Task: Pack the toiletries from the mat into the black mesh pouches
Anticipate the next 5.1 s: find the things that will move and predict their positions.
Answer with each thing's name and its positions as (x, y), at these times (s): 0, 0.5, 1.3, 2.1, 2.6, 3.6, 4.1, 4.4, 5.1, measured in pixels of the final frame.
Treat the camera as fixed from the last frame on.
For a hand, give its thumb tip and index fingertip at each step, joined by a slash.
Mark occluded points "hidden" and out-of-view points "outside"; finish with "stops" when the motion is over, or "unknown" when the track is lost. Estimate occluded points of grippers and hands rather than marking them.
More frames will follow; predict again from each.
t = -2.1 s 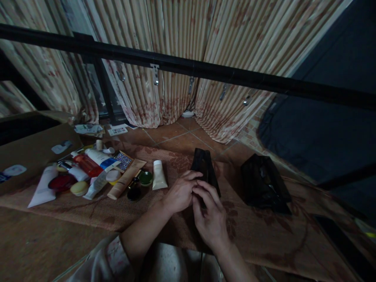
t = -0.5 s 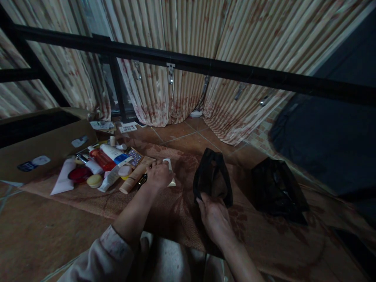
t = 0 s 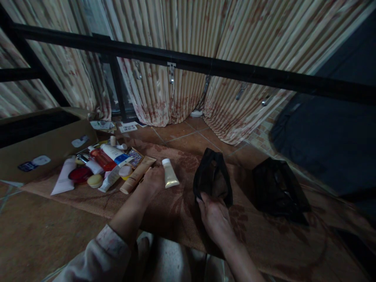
small green cream jar: hidden (164, 161) (186, 163) (192, 168) (194, 170) (190, 165) (187, 164) stops
left hand: (166, 181)/(164, 176) (173, 166)/(174, 161) (184, 154)/(193, 161) (201, 176)/(199, 161) (204, 176)/(200, 161) (202, 172)/(193, 156) (196, 166)/(193, 158) (194, 162)/(192, 159) (198, 169)/(190, 161)

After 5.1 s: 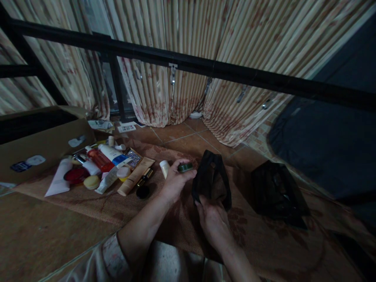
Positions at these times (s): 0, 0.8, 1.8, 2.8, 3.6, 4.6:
left hand: (198, 172)/(190, 163) (193, 166)/(187, 160) (177, 155)/(195, 160) (180, 155)/(194, 163) (183, 161)/(185, 163) (183, 158)/(188, 165)

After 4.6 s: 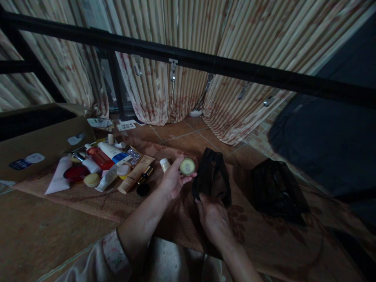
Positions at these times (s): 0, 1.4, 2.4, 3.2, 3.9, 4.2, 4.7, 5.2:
left hand: (184, 156)/(188, 163) (189, 157)/(190, 164) (191, 163)/(188, 164) (191, 170)/(186, 164) (191, 171)/(187, 165) (190, 171)/(187, 165) (188, 160)/(188, 162) (182, 158)/(187, 161)

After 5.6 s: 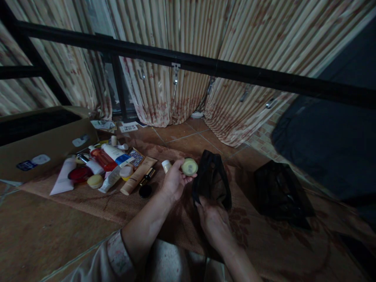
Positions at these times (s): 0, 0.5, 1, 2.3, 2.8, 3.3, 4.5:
left hand: (185, 161)/(190, 163) (185, 161)/(189, 163) (182, 157)/(188, 163) (195, 166)/(188, 160) (192, 160)/(187, 160) stops

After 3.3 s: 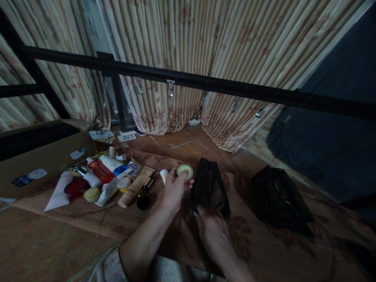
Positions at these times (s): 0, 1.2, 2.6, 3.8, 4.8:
black mesh pouch: (210, 189) (212, 189) (213, 189) (215, 190) (221, 191)
small green cream jar: (185, 172) (188, 176) (191, 175) (197, 173) (210, 183)
left hand: (190, 172)/(187, 169) (191, 171)/(192, 173) (194, 175)/(193, 171) (205, 174)/(199, 169) (208, 177)/(210, 179)

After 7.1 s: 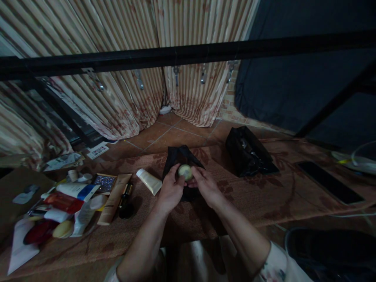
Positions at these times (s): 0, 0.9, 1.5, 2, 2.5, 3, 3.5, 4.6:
black mesh pouch: (183, 161) (183, 161) (183, 161) (183, 165) (193, 172) (189, 185) (182, 177) (180, 183)
small green cream jar: (185, 172) (188, 171) (186, 173) (190, 175) (189, 181) hidden hidden hidden
cream tube with white cap: (149, 181) (149, 181) (149, 181) (149, 181) (149, 181) (149, 181) (149, 181) (152, 166)
left hand: (187, 177)/(183, 165) (178, 167)/(177, 160) (189, 179)/(185, 163) (183, 171)/(180, 159) unknown
right hand: (192, 167)/(188, 171) (182, 181)/(187, 163) (189, 182)/(185, 163) (187, 181)/(187, 167) (188, 188)/(189, 182) (191, 181)/(186, 165) (180, 189)/(172, 186) (186, 194)/(181, 190)

